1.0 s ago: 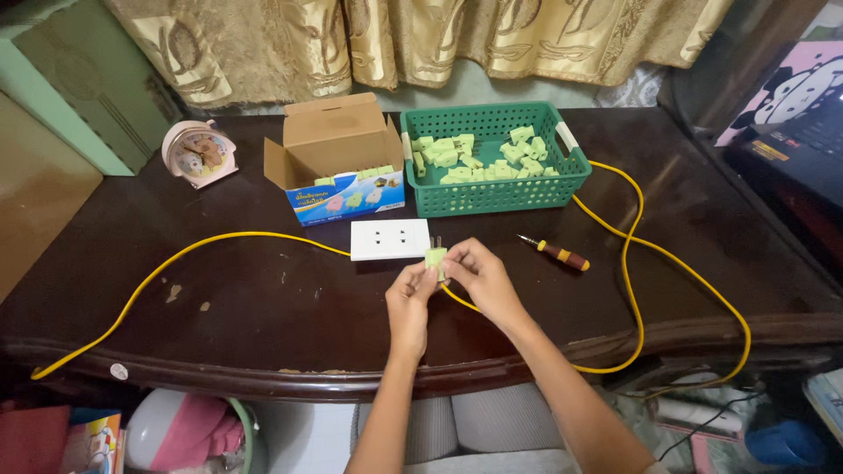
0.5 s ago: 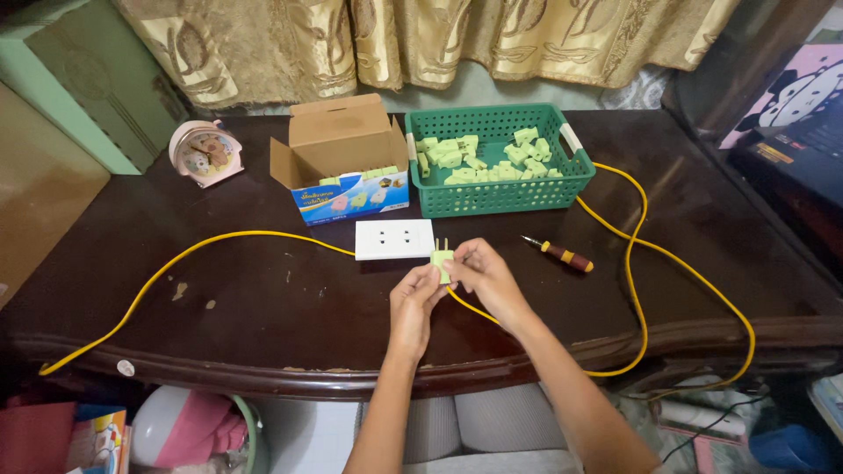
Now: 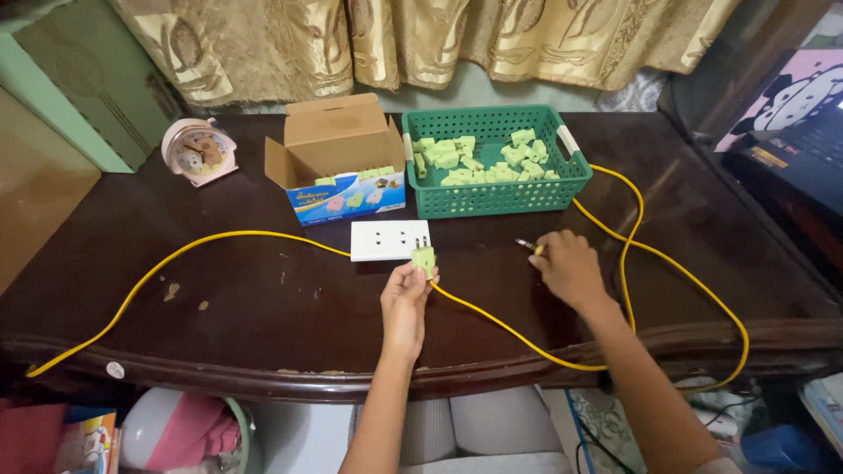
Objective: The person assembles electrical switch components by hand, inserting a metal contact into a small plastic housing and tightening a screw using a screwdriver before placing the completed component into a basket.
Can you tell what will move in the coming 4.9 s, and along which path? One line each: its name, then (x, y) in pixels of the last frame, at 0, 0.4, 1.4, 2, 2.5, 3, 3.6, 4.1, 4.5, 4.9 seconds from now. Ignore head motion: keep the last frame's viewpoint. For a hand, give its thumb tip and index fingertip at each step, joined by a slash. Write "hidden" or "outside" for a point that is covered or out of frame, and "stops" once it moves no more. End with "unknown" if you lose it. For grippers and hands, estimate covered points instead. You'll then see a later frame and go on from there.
red and yellow screwdriver: (548, 253) (467, 269) (464, 275) (470, 275) stops
left hand: (421, 268)/(424, 261) (419, 268)/(422, 259) (427, 271)/(428, 263) (432, 274)/(432, 264) stops
right hand: (533, 255)/(542, 244) (457, 277)/(465, 260) (447, 286)/(462, 261) (456, 259)/(468, 267) (455, 276)/(467, 274) (445, 286)/(468, 273) (463, 260)/(465, 274) (458, 277)/(471, 277) (450, 280)/(470, 274) (460, 276)/(470, 282)

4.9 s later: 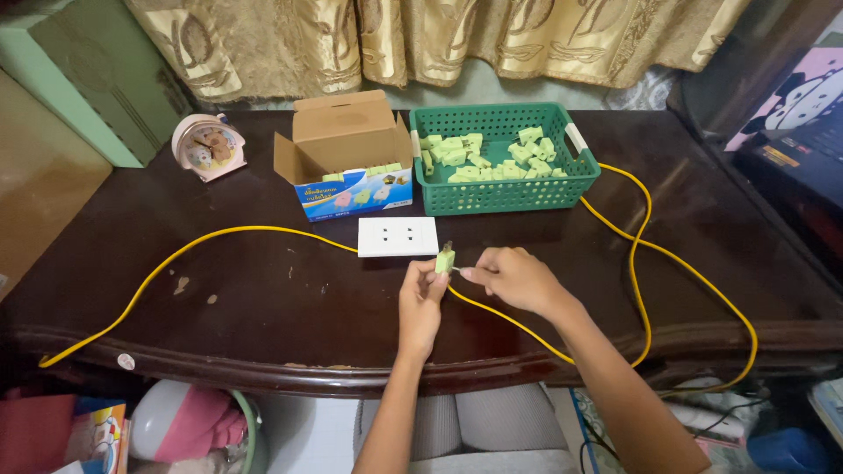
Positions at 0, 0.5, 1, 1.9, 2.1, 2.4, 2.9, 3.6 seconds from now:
right hand: (467, 273)/(477, 279) (465, 283)/(475, 285) (463, 286)/(473, 287) (469, 272)/(470, 295) stops

